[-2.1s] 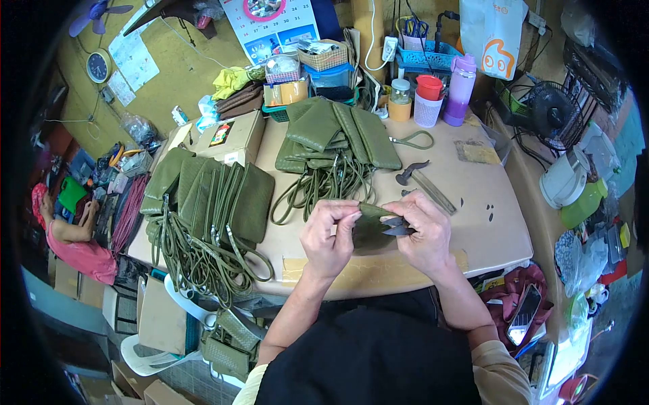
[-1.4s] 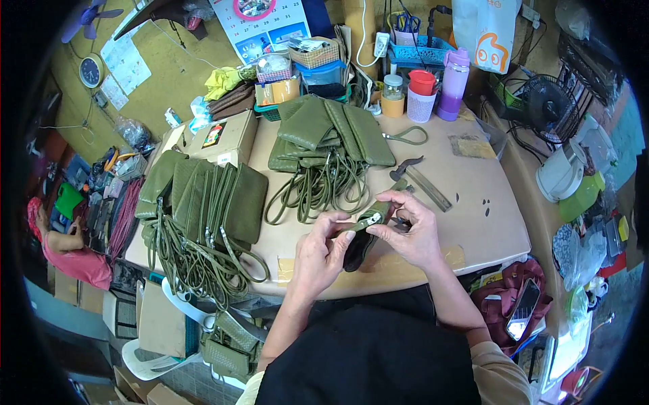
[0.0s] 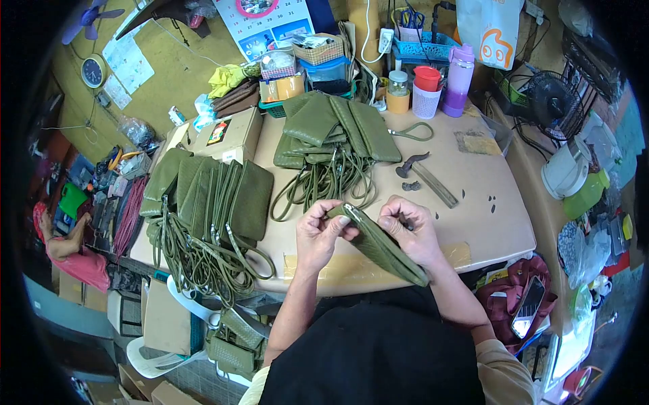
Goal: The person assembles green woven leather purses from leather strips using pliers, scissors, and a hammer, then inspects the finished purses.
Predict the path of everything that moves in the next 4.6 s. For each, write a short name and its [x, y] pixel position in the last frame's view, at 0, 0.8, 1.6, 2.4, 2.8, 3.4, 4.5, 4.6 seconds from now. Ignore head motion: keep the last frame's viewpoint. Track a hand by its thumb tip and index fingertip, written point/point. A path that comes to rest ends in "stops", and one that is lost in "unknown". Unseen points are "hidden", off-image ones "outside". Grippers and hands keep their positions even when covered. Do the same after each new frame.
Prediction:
green woven leather purse with wrist strap: [379, 246] [380, 265] [372, 269] stops
black thread snips: [406, 220] [402, 218] [383, 232] [396, 226] [395, 226] [396, 229] [390, 233] [390, 233]
left hand: [350, 217]/[349, 207] [363, 235]/[356, 210] [343, 242]/[357, 229] [363, 243]/[365, 231] [357, 235]/[355, 234] [362, 244]/[361, 232] [361, 243]/[363, 229] [362, 245]/[365, 233]
right hand: [378, 219]/[383, 224] [383, 218]/[380, 221] [379, 233]/[368, 218] [382, 227]/[381, 227] [377, 233]/[379, 225] [384, 242]/[388, 227] stops

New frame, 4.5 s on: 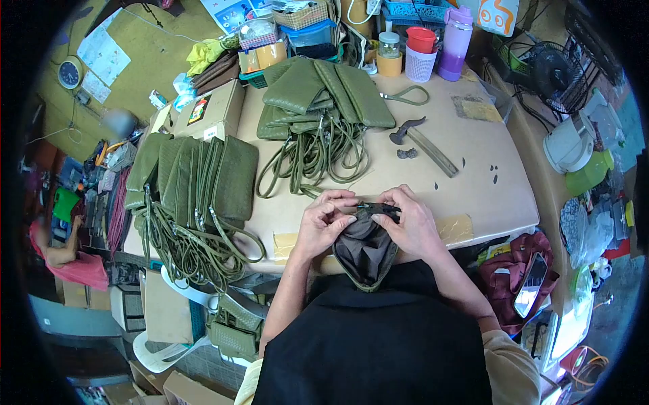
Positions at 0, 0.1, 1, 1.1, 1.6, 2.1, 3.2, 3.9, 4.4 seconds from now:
green woven leather purse with wrist strap: [365, 248] [366, 248] [369, 248] [369, 249] [370, 246] [371, 248] [386, 241] [368, 236] [343, 248]
black thread snips: [385, 209] [386, 209] [384, 218] [384, 219] [380, 215] [375, 216] [424, 173] stops
left hand: [354, 219]/[356, 203] [355, 221]/[358, 208] [354, 212]/[350, 211] [355, 212]/[348, 212] [348, 208]/[344, 210] [352, 209]/[347, 210] [351, 205]/[360, 216] [302, 214]/[311, 202] [296, 222]/[294, 229]
right hand: [377, 217]/[383, 200] [378, 213]/[384, 199] [372, 222]/[380, 211] [373, 221]/[380, 210] [373, 224]/[378, 209] [370, 225]/[375, 212] [396, 205]/[391, 196] [389, 220]/[391, 215] [384, 224]/[393, 190]

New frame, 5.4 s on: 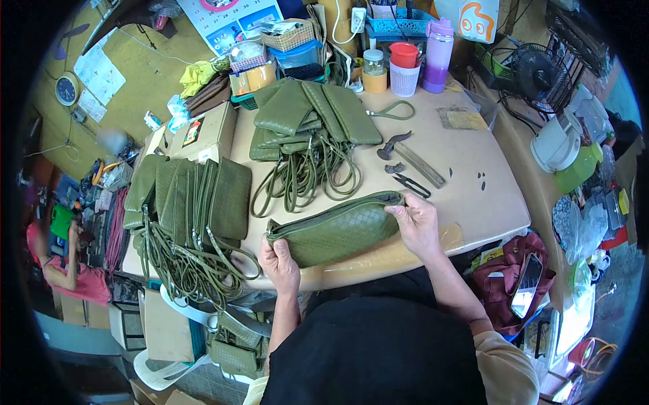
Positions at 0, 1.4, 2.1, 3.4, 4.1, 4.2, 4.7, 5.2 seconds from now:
green woven leather purse with wrist strap: [335, 231] [339, 236] [343, 227] [349, 230] [344, 226] [342, 226] [344, 234] [342, 228]
left hand: [278, 238]/[285, 231] [300, 235]/[300, 225] [303, 232]/[312, 218] [334, 278]/[344, 245] [378, 238]/[365, 220] [375, 232]/[362, 222] [359, 240]/[358, 229] [351, 219]/[352, 222]
right hand: [385, 204]/[390, 198] [353, 213]/[354, 206] [334, 247]/[334, 245] [378, 258]/[368, 243] [371, 235]/[376, 217] [373, 234]/[378, 215] [384, 237]/[381, 223] [383, 232]/[381, 218]

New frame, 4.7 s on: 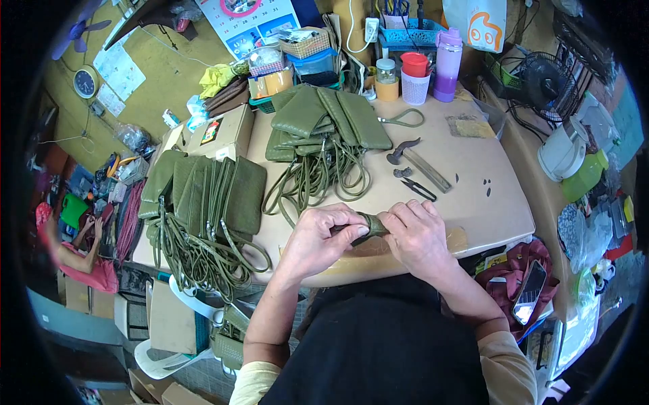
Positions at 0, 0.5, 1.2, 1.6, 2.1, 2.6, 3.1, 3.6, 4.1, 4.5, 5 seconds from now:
green woven leather purse with wrist strap: [350, 228] [349, 222] [340, 221] [332, 233] [331, 232] [336, 227] [337, 228] stops
black thread snips: [419, 189] [419, 189] [419, 189] [419, 189] [415, 192] [420, 187] [418, 187] [410, 201] [389, 222] stops
left hand: [363, 233]/[363, 224] [357, 213]/[358, 217] [372, 223]/[368, 228] [368, 218]/[366, 223] [355, 207]/[358, 213] [346, 193]/[358, 197] [350, 195]/[359, 205] [370, 218]/[367, 219] [359, 202]/[361, 209] [371, 218]/[365, 215] [369, 220]/[365, 222]
right hand: [388, 233]/[385, 219] [387, 229]/[385, 214] [376, 229]/[374, 217] [371, 236]/[375, 221] [409, 201]/[410, 190] [392, 239]/[387, 220] [414, 207]/[416, 195] [409, 198]/[412, 196] [369, 232]/[376, 218] [369, 232]/[378, 222] [389, 229]/[393, 215]

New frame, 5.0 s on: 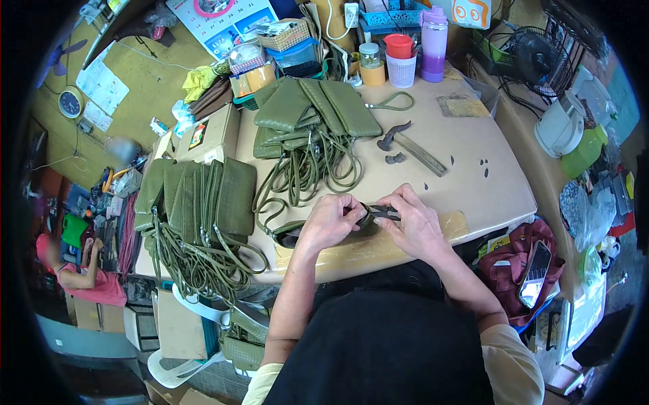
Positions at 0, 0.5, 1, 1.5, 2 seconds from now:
green woven leather purse with wrist strap: [327, 228] [324, 228] [325, 226] [347, 240] [347, 259]
black thread snips: [384, 212] [381, 214] [388, 213] [379, 181] [367, 204]
left hand: [361, 212]/[358, 214] [361, 212]/[356, 210] [344, 201]/[346, 211] [328, 212]/[336, 179] [329, 221]/[331, 223]
right hand: [383, 220]/[386, 205] [381, 222]/[385, 210] [374, 218]/[377, 206] [350, 203]/[356, 183] [351, 227]/[344, 221]

